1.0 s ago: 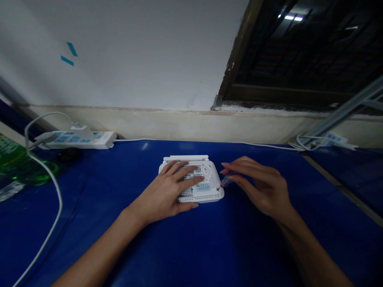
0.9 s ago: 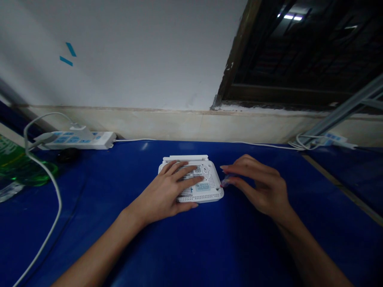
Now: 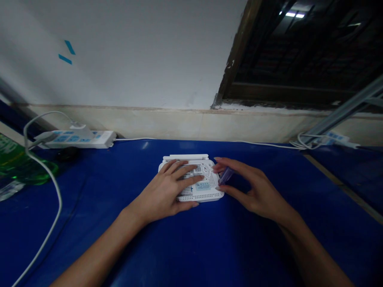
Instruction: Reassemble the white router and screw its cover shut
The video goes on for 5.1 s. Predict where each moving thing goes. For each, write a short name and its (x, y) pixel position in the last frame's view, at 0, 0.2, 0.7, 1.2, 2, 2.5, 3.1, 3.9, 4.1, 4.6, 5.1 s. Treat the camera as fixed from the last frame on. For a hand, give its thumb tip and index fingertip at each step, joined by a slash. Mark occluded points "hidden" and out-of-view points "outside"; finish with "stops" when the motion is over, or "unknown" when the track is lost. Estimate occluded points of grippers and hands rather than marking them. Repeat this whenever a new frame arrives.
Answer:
white router: (191, 179) (192, 178) (190, 172) stops
small screwdriver with translucent handle: (224, 178) (232, 168) (236, 161) (243, 161) (223, 174) (212, 182) (211, 179) (209, 182) (207, 185) (211, 182) (210, 178)
left hand: (198, 205)/(205, 178) (195, 206)/(201, 174) (195, 208)/(189, 163) (201, 203)/(200, 168) stops
right hand: (221, 188)/(215, 162) (229, 175)/(233, 146) (230, 165)/(235, 146) (236, 167)/(252, 141) (216, 181)/(225, 157) (206, 191)/(206, 169) (208, 182)/(206, 164) (214, 179)/(205, 162) (209, 184)/(203, 174) (211, 184)/(206, 169) (217, 180)/(206, 163)

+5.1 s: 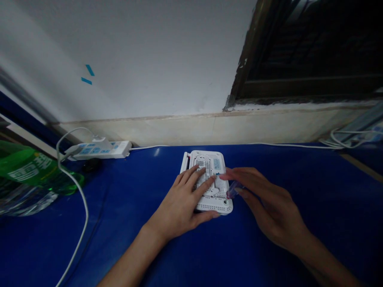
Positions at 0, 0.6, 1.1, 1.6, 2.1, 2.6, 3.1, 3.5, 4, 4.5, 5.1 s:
white router: (206, 182) (206, 182) (206, 182) (206, 182) (206, 182) (206, 182) (206, 188) (198, 208) (242, 175) (209, 182) (209, 181)
small screwdriver with translucent handle: (232, 191) (234, 194) (233, 189) (230, 195) (230, 194) (237, 192) (268, 163) (260, 169) (260, 167) (245, 170) (243, 172)
left hand: (220, 219)/(216, 177) (220, 217)/(217, 177) (219, 216)/(217, 177) (219, 216)/(216, 177) (219, 217)/(216, 177) (217, 213)/(223, 185) (223, 232)/(201, 212) (216, 275)/(239, 196) (260, 199)/(259, 136) (187, 205)/(194, 168) (190, 193)/(187, 163)
right hand: (239, 192)/(227, 174) (234, 195)/(226, 178) (236, 189)/(223, 172) (233, 197)/(223, 185) (228, 198)/(224, 184) (225, 200)/(226, 182) (279, 156)/(269, 160) (269, 153)/(253, 162) (260, 163)/(254, 155) (249, 180)/(236, 164) (246, 180)/(240, 172)

